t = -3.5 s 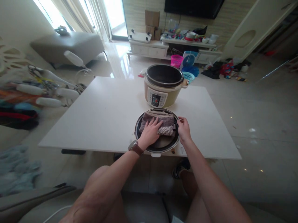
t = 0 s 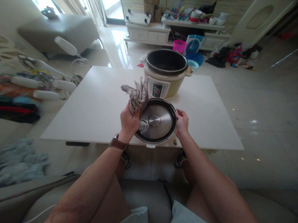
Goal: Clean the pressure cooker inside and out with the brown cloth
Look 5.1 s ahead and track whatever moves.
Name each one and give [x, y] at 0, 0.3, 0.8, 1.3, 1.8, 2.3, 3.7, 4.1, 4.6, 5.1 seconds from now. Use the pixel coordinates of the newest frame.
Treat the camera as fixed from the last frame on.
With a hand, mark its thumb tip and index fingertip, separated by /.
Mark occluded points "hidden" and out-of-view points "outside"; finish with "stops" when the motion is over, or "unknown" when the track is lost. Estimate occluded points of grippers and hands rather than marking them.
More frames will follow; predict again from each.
brown patterned cloth: [138, 98] [147, 116] [158, 123] [146, 104] [157, 120] [147, 101] [128, 95] [152, 107] [165, 116] [135, 99]
left hand: [140, 107]/[140, 100] [149, 124]/[154, 114] [163, 134]/[166, 124] [148, 108]/[150, 103] [152, 133]/[165, 131] [145, 105]/[146, 99] [132, 99]/[131, 93] [159, 116]/[161, 106] [165, 126]/[171, 119] [131, 100]/[133, 95]

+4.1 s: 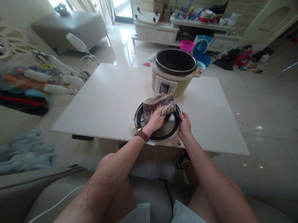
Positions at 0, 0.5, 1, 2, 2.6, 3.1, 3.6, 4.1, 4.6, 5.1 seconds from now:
brown patterned cloth: [158, 106] [171, 116] [142, 97] [146, 98] [152, 125] [157, 130] [151, 113] [163, 115] [164, 115] [149, 101]
left hand: [164, 115]/[167, 106] [170, 126]/[177, 119] [139, 98]/[140, 93] [143, 111]/[147, 104] [145, 128]/[152, 131] [148, 133]/[149, 134] [138, 111]/[139, 110] [164, 125]/[169, 117] [167, 123]/[173, 119] [142, 98]/[148, 95]
right hand: [179, 113]/[180, 111] [186, 113]/[181, 111] [178, 114]/[180, 112] [179, 112]/[180, 113] [179, 111]/[181, 112] [179, 111]/[180, 112] [179, 111]/[180, 112] [178, 112]/[180, 112] [178, 112]/[180, 112] [177, 114]/[177, 114]

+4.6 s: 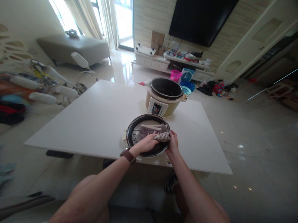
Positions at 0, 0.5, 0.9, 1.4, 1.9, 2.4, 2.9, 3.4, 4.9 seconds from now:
brown patterned cloth: [156, 133] [142, 119] [135, 115] [107, 110] [99, 110] [106, 112] [103, 111] [102, 110] [153, 135]
round pressure cooker lid: [148, 135] [153, 139] [141, 134] [130, 115] [118, 96] stops
black inner pot: [166, 88] [166, 88] [166, 88] [166, 88] [166, 88] [166, 88] [166, 89] hidden [152, 134]
left hand: [158, 141]/[164, 136] [136, 116]/[142, 113] [126, 113]/[134, 109] [95, 110]/[103, 103] [88, 110]/[98, 104] [98, 111]/[105, 105] [95, 111]/[101, 105] [98, 110]/[100, 105] [152, 150]/[159, 144]
right hand: [169, 130]/[170, 130] [167, 132]/[168, 132] [153, 135]/[151, 138] unknown

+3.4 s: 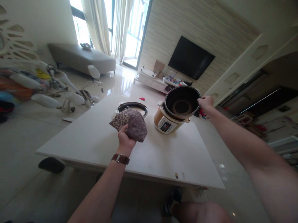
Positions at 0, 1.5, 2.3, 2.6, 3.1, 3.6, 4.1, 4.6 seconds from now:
brown patterned cloth: [131, 124] [164, 150] [167, 151] [169, 147] [165, 156] [170, 153] [161, 153] [170, 158]
left hand: [129, 124]/[129, 120] [164, 163]/[169, 158] [167, 160]/[171, 157] [168, 150]/[170, 145] [166, 164]/[170, 164] [173, 161]/[177, 158] [159, 160]/[164, 158] [170, 165]/[177, 162]

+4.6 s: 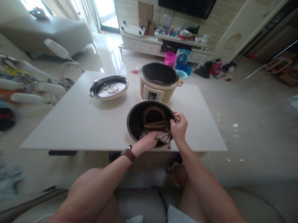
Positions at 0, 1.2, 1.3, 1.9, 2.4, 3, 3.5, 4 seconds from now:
brown patterned cloth: [157, 133] [147, 130] [146, 128] [151, 131] [148, 129] [144, 111] [151, 123] [149, 128]
black inner pot: [152, 124] [149, 123] [147, 122] [145, 125] [151, 122] [151, 119] [147, 121] [148, 121]
left hand: [157, 139]/[167, 135] [144, 137]/[153, 134] [143, 137]/[152, 133] [150, 139]/[161, 137] [148, 136]/[156, 131] [143, 118]/[145, 109] [151, 131]/[160, 127] [150, 132]/[158, 130]
right hand: [172, 118]/[171, 115] [168, 124]/[166, 112] [167, 125]/[166, 113] [165, 121]/[166, 109] [169, 122]/[166, 108] [169, 120]/[167, 111] [167, 121]/[164, 112] [167, 121]/[164, 113]

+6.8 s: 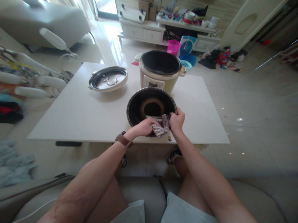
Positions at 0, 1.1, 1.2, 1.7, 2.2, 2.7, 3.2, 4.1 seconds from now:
brown patterned cloth: [159, 125] [161, 120] [162, 120] [152, 124] [151, 122] [154, 113] [159, 124] [159, 124]
left hand: [155, 128]/[162, 128] [162, 125]/[168, 118] [163, 127]/[170, 122] [150, 129]/[156, 131] [150, 125]/[157, 125] [153, 125]/[164, 118] [157, 129]/[166, 129] [156, 130]/[167, 128]
right hand: [171, 114]/[169, 105] [171, 113]/[167, 102] [171, 112]/[167, 102] [173, 110]/[171, 98] [174, 111]/[168, 102] [171, 112]/[165, 103] [173, 111]/[168, 103] [173, 112]/[168, 105]

